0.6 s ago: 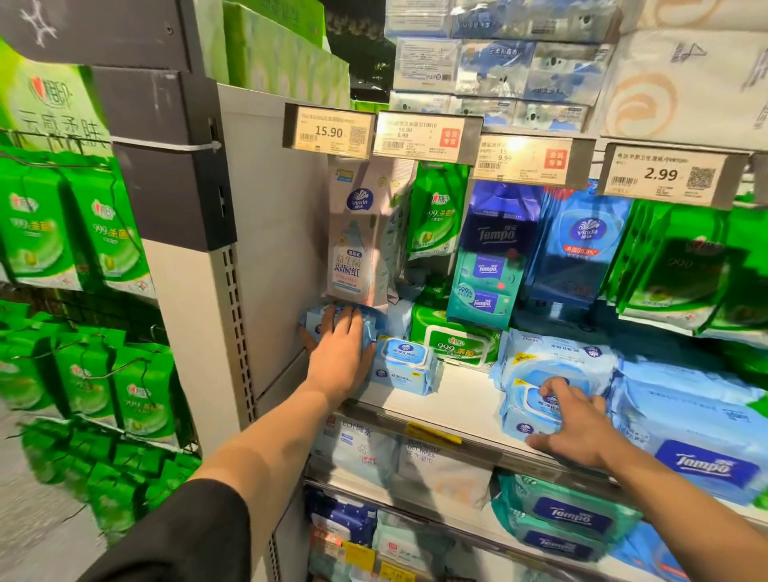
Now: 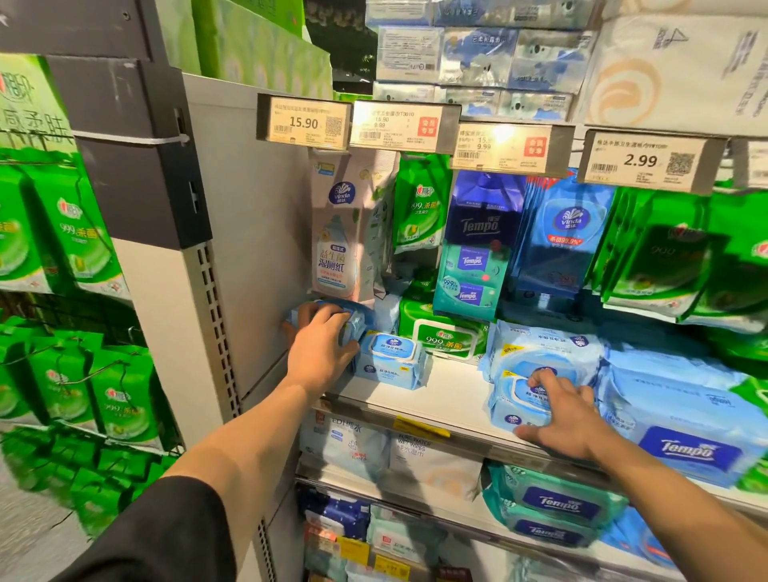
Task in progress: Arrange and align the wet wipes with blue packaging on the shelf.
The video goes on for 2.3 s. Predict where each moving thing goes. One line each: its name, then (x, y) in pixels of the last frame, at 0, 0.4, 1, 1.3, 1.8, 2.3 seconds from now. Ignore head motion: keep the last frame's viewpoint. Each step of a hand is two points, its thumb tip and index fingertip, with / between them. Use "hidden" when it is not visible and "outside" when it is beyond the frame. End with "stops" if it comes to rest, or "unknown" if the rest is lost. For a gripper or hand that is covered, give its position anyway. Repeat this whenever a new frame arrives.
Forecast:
small blue wet wipes pack: (523, 402) (522, 401) (472, 379) (431, 359) (377, 335) (378, 333)
left hand: (355, 342)/(345, 314) (351, 338)/(346, 317) (352, 333)/(345, 313) (342, 346)/(342, 327) (361, 372)/(338, 292) (365, 378)/(340, 306)
right hand: (513, 426)/(527, 385) (513, 427)/(526, 386) (460, 407)/(475, 363) (417, 386)/(435, 343) (372, 353)/(381, 310) (374, 349)/(376, 309)

